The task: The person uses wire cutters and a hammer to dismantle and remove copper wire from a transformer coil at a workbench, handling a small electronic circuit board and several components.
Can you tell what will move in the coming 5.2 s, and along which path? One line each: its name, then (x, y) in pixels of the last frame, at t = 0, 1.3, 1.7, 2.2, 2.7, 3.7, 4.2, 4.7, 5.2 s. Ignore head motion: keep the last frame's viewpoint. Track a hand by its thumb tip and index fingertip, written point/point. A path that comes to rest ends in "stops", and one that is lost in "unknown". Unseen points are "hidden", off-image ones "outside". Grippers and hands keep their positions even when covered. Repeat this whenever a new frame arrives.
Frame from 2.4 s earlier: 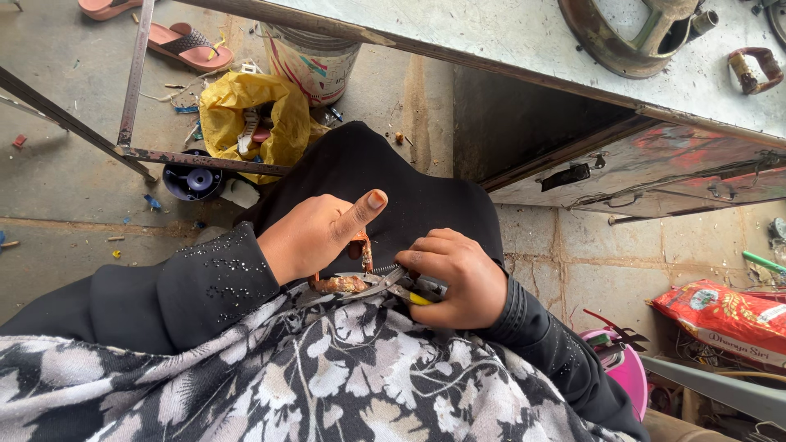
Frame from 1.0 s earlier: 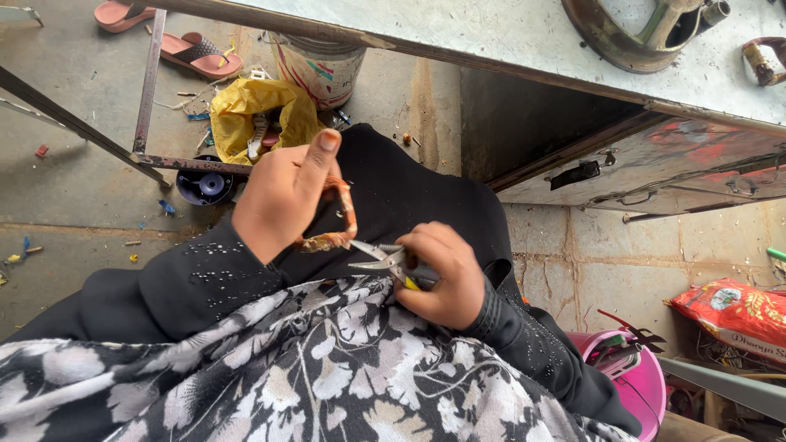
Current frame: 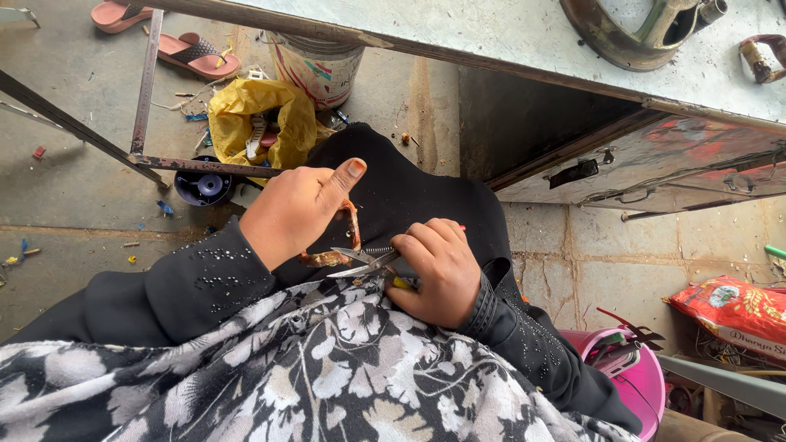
copper wire coil: (336, 233) (346, 231) (360, 217) (395, 195) (397, 240) (366, 221) (369, 226) (358, 214) (350, 199)
wire cutters with red and yellow handles: (381, 265) (387, 254) (396, 240) (432, 221) (433, 234) (403, 252) (395, 255) (421, 241) (435, 235)
left hand: (359, 167)/(334, 213) (364, 172)/(334, 207) (361, 172)/(363, 206) (374, 213)/(378, 214) (387, 240)/(384, 236) (345, 205)/(364, 180) (354, 191)/(375, 184) (341, 183)/(358, 178) (340, 176)/(352, 160)
right hand: (398, 283)/(399, 246) (399, 266)/(407, 235) (400, 258)/(413, 229) (413, 239)/(439, 221) (429, 248)/(439, 231) (407, 264)/(420, 235) (404, 274)/(411, 238) (414, 250)/(434, 229) (421, 247)/(436, 219)

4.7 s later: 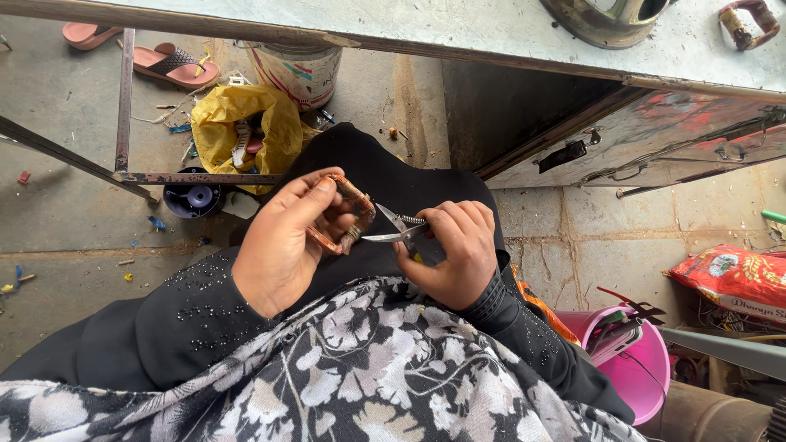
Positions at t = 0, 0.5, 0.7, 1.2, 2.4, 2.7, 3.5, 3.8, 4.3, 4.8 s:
copper wire coil: (343, 214) (331, 199) (337, 178) (375, 248) (377, 224) (342, 187) (348, 163) (347, 150) (358, 174) (354, 180)
wire cutters with red and yellow handles: (408, 235) (421, 227) (437, 227) (443, 237) (432, 229) (410, 231) (364, 207) (370, 207) (404, 192) (399, 192)
left hand: (322, 184)/(339, 178) (318, 177)/(330, 160) (310, 168)/(326, 149) (356, 221)/(375, 216) (361, 214)/(375, 228) (346, 197)/(353, 191) (348, 181)/(356, 148) (338, 164)/(351, 135) (355, 197)/(358, 194) (370, 223)/(365, 212)
right hand: (402, 245)/(419, 222) (408, 241)/(421, 212) (415, 238)/(424, 206) (407, 249)/(403, 220) (416, 223)/(403, 213) (406, 220)/(383, 222) (428, 271)/(348, 208) (395, 279)/(342, 216) (405, 232)/(416, 171) (407, 230)/(415, 171)

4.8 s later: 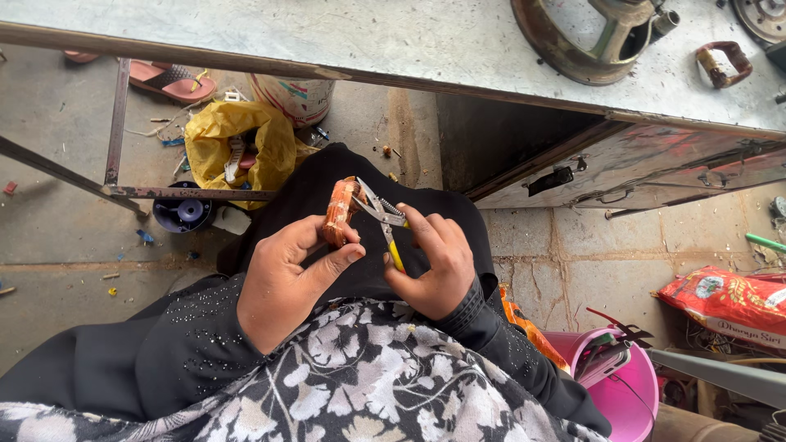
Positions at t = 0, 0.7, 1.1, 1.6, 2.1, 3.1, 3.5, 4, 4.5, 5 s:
copper wire coil: (341, 210) (337, 195) (342, 207) (325, 203) (256, 160) (313, 197) (318, 189) (352, 212) (323, 226) (333, 267)
wire cutters with red and yellow handles: (387, 221) (389, 231) (390, 238) (382, 249) (388, 255) (375, 234) (388, 229) (395, 230) (390, 259) (367, 297)
left hand: (357, 254)/(352, 242) (327, 222)/(335, 221) (315, 205)/(339, 213) (283, 174)/(306, 194) (202, 130)/(228, 142) (270, 193)/(306, 202) (292, 202)/(321, 197) (357, 250)/(367, 245) (278, 199)/(302, 233) (317, 217)/(301, 257)
right hand: (395, 258)/(403, 201) (389, 276)/(390, 228) (396, 278)/(379, 261) (394, 292)/(370, 276) (383, 307)/(374, 269) (382, 264)/(384, 219) (386, 262)/(385, 222) (391, 255)/(395, 224) (392, 286)/(381, 251) (369, 318)/(356, 284)

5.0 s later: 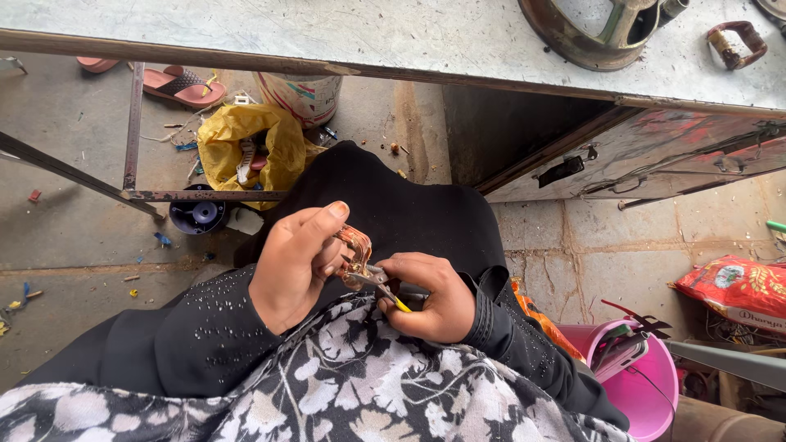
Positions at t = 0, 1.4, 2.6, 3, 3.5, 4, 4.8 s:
copper wire coil: (351, 255) (363, 225) (349, 230) (348, 228) (342, 203) (345, 196) (357, 216)
wire cutters with red and yellow handles: (384, 285) (403, 255) (389, 259) (391, 268) (442, 197) (438, 28) (438, 28)
left hand: (335, 207)/(320, 246) (339, 219)/(353, 229) (339, 211)/(351, 190) (338, 222)/(354, 191) (321, 179)/(335, 170) (316, 182)/(329, 175) (323, 193)/(337, 186)
right hand: (386, 305)/(373, 272) (405, 278)/(392, 254) (401, 268)/(400, 238) (398, 285)/(395, 258) (440, 207)/(449, 180) (467, 35)/outside (403, 217)/(400, 214)

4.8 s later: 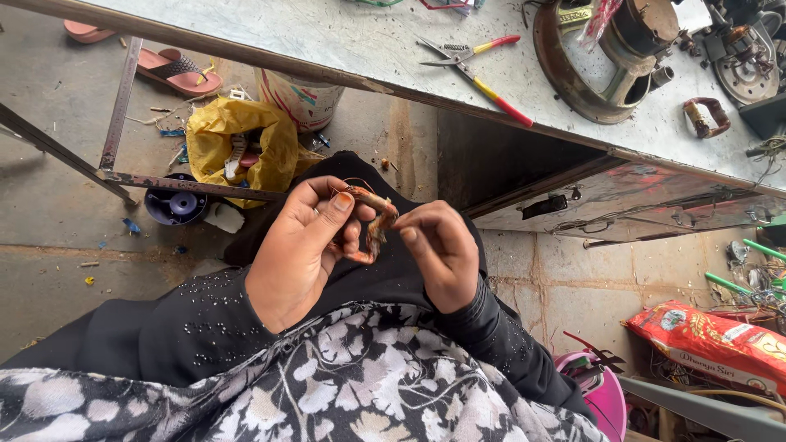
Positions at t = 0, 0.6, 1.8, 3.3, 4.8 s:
copper wire coil: (366, 223) (389, 227) (398, 243) (371, 259) (383, 250)
left hand: (338, 196)/(350, 192) (372, 222)/(377, 211) (391, 275)/(398, 227) (374, 226)/(378, 247) (399, 259)/(386, 245)
right hand: (407, 230)/(404, 228) (379, 257)/(365, 248) (416, 241)/(422, 230) (396, 250)/(400, 244) (398, 258)/(409, 234)

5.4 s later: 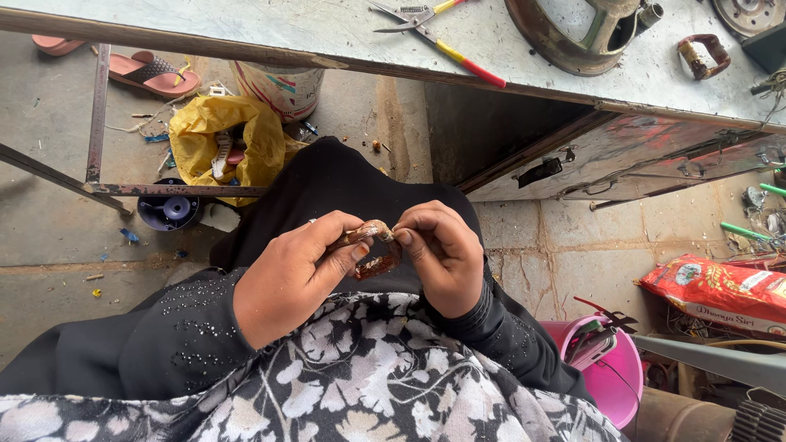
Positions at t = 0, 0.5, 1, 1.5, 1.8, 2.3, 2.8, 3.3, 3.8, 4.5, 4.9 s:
copper wire coil: (372, 248) (379, 239) (382, 241) (370, 239) (380, 241) (347, 219) (345, 227) (355, 224) (336, 211) (312, 206) (325, 197)
wire cutters with red and yellow handles: (425, 27) (425, 27) (425, 27) (425, 27) (425, 27) (425, 27) (425, 27) (425, 32) (444, 77) (379, 205) (366, 214)
left hand: (362, 250)/(366, 233) (377, 270)/(374, 256) (376, 285)/(381, 266) (359, 262)/(367, 263) (372, 271)/(376, 263) (308, 204)/(325, 239) (334, 216)/(349, 217) (349, 223)/(357, 225) (328, 195)/(327, 190) (304, 196)/(285, 184) (334, 219)/(311, 201)
right hand: (401, 233)/(400, 227) (391, 239)/(396, 227) (387, 252)/(398, 245) (383, 244)/(389, 227) (387, 248)/(389, 252) (374, 245)/(386, 234) (424, 92)/(455, 16) (439, 82)/(455, 42) (469, 115)/(463, 46) (384, 234)/(383, 177) (376, 238)/(373, 181)

